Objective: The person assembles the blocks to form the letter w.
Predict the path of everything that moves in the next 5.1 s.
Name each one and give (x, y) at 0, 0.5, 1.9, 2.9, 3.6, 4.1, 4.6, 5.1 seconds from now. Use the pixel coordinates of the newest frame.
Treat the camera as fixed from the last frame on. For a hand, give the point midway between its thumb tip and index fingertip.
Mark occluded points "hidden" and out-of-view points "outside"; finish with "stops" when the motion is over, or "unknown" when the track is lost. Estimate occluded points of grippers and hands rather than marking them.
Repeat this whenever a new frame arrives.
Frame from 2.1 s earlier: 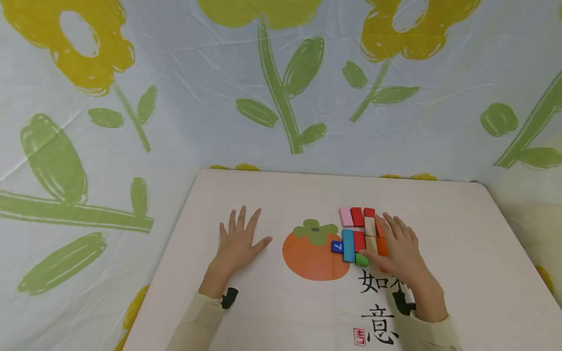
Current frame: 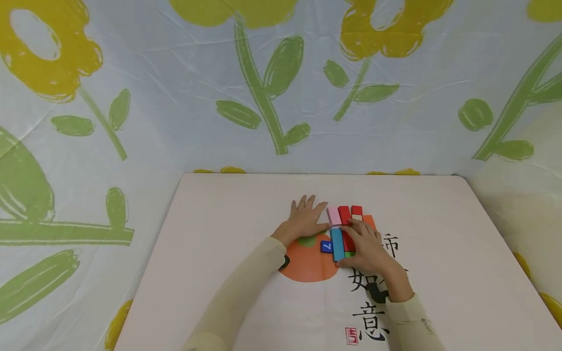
pink block: (334, 215) hidden hidden (235, 216) stops
long light blue block: (337, 244) (341, 241) (308, 232) (267, 233) (259, 234) (246, 238) stops
right hand: (340, 245) (344, 244) (310, 235) (269, 233) (260, 234) (246, 238) stops

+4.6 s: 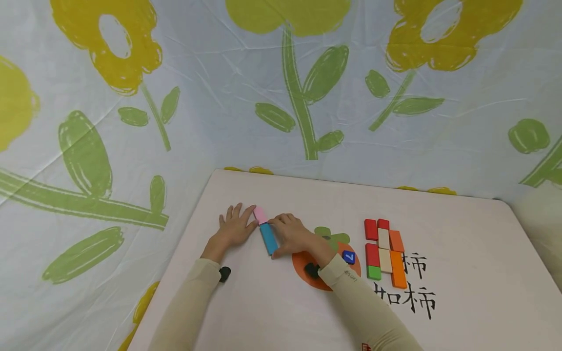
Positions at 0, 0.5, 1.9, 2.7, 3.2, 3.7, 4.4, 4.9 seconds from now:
right hand: (270, 240) (271, 239) (274, 238) (314, 240) (341, 245) (351, 254) (353, 261) (353, 261)

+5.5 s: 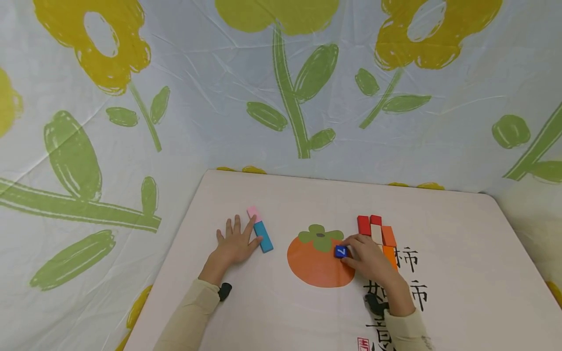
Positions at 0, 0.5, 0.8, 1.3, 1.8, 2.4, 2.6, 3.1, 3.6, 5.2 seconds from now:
dark blue number 7 block: (340, 251) (320, 248) (304, 247) (282, 250) (277, 253) stops
right hand: (344, 255) (323, 251) (307, 250) (285, 254) (279, 257) (279, 257) (279, 258) (280, 258) (279, 258) (357, 242)

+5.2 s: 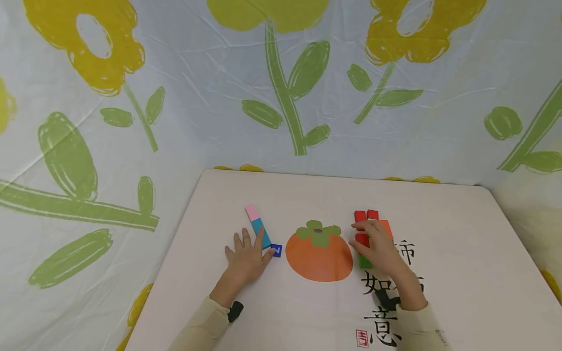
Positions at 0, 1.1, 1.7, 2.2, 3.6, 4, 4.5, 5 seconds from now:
red rectangular block: (360, 216) (360, 216) (360, 219) (360, 218) (304, 231) (293, 237) stops
right hand: (353, 236) (366, 220) (366, 221) (365, 221) (307, 235) (297, 241) stops

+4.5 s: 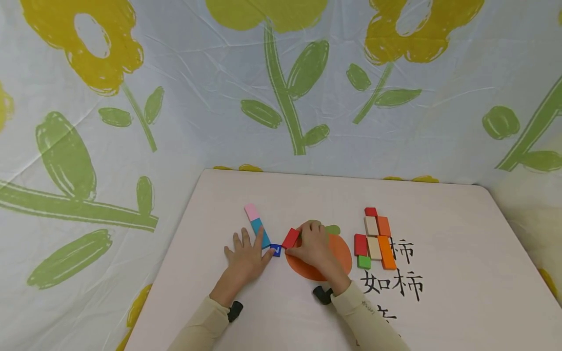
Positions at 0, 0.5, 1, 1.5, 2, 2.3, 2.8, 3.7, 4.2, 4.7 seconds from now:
right hand: (294, 242) (294, 242) (294, 242) (293, 242) (308, 237) (329, 236) (363, 235) (391, 235) (390, 226) (388, 228)

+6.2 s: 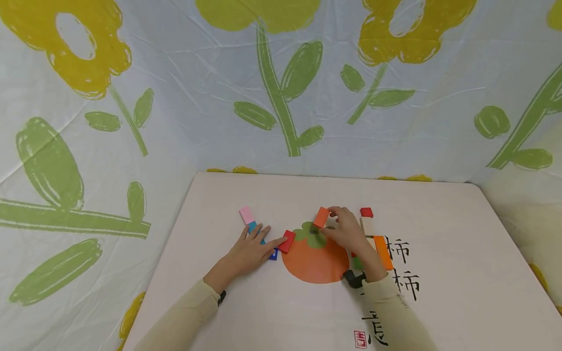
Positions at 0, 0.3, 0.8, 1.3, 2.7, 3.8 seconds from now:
short coral orange block: (321, 217) (303, 219) (297, 222) stops
left hand: (279, 247) (279, 247) (280, 247) (279, 247) (280, 246) (291, 230)
right hand: (325, 221) (308, 224) (302, 225) (300, 226) (301, 225) (366, 209)

